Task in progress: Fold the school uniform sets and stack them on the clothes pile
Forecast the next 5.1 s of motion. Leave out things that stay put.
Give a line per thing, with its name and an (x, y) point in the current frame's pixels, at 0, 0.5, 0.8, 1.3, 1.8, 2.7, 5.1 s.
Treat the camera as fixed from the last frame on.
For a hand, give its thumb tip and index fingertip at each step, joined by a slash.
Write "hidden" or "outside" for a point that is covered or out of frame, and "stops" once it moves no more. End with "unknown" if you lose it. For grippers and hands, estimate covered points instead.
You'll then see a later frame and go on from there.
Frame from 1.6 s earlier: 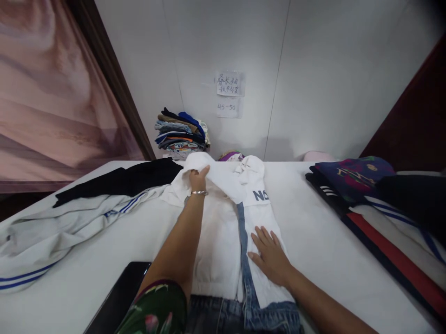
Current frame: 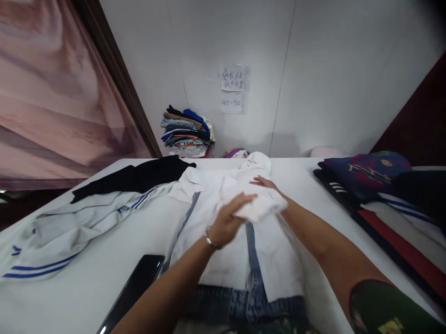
white hooded jacket with denim trim: (233, 234) (236, 229) (236, 227) (235, 226) (232, 224) (230, 227) (231, 233)
left hand: (245, 219)/(252, 202) (275, 261)/(296, 253) (270, 286)/(285, 275) (278, 307)/(294, 284) (272, 296)/(289, 291) (281, 316)/(295, 284) (159, 169)/(160, 171)

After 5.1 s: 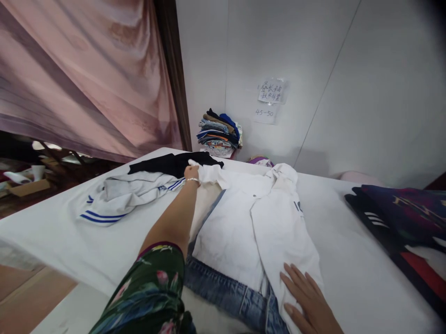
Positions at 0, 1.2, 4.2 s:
white hooded jacket with denim trim: (251, 232) (256, 238) (281, 228)
left hand: (198, 160)/(198, 161) (215, 223)/(211, 210) (269, 171)/(268, 171)
right hand: (286, 308)/(279, 275) (294, 150)/(284, 151) (271, 305)/(253, 281)

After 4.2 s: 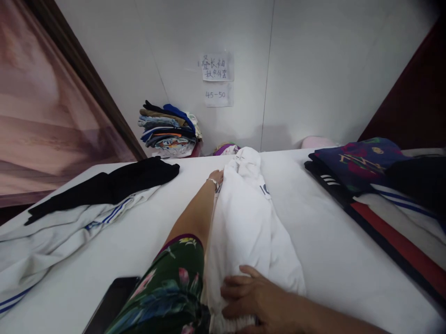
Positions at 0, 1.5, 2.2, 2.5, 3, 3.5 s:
white hooded jacket with denim trim: (247, 227) (244, 243) (247, 244) (245, 254) (245, 257) (244, 254)
left hand: (228, 163)/(228, 164) (225, 270)/(206, 237) outside/(241, 306) (227, 308)/(234, 299) (224, 321)/(233, 300) outside/(259, 323)
right hand: outside/(215, 320) (262, 322)/(252, 279) outside/(283, 313) (293, 332)/(277, 319) outside/(255, 333) outside

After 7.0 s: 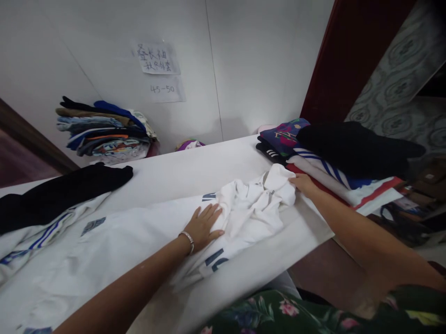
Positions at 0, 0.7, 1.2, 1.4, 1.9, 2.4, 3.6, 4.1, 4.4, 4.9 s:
white hooded jacket with denim trim: (167, 239) (172, 241) (180, 246) (176, 249) (173, 246) (174, 249) (177, 245) (176, 244) (180, 243) (233, 218)
right hand: (289, 175)/(288, 177) (318, 185)/(309, 181) (200, 252)/(188, 230) (204, 264)/(192, 247) (248, 219)/(245, 206) (248, 209)/(247, 192) (209, 230)/(205, 214) (222, 217)/(218, 207) (248, 203)/(249, 192) (284, 188)/(285, 175)

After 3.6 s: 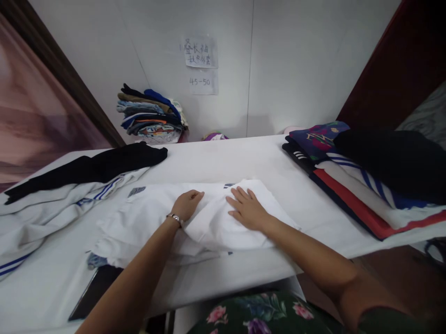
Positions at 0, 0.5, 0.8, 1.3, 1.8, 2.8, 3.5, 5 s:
white hooded jacket with denim trim: (199, 221) (198, 220) (201, 220) (250, 210) (243, 213) (229, 212) (231, 212) (249, 217)
left hand: (203, 193)/(202, 199) (217, 216)/(221, 203) (217, 216)/(220, 202) (254, 219)/(254, 203) (248, 206)/(244, 194) (228, 197)/(231, 196) unknown
right hand: (229, 214)/(225, 199) (241, 205)/(238, 195) (268, 199)/(269, 189) (308, 191)/(311, 178) (299, 228)/(292, 213) (263, 194)/(264, 184) (283, 188)/(286, 179) (262, 212)/(260, 198)

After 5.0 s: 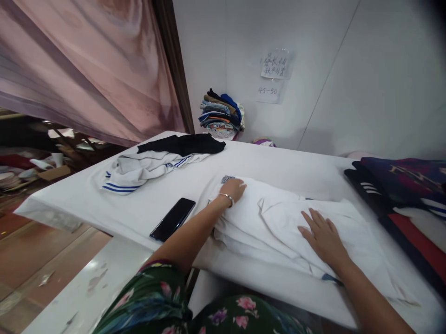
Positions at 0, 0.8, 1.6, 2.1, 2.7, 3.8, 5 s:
white hooded jacket with denim trim: (286, 227) (278, 225) (288, 226) (287, 225) (287, 225) (266, 215) (287, 224)
left hand: (246, 185)/(243, 183) (240, 181)/(235, 176) (232, 225)/(235, 214) (225, 214)/(233, 213) (226, 225)/(230, 219) (227, 218)/(235, 211) (223, 184)/(223, 191)

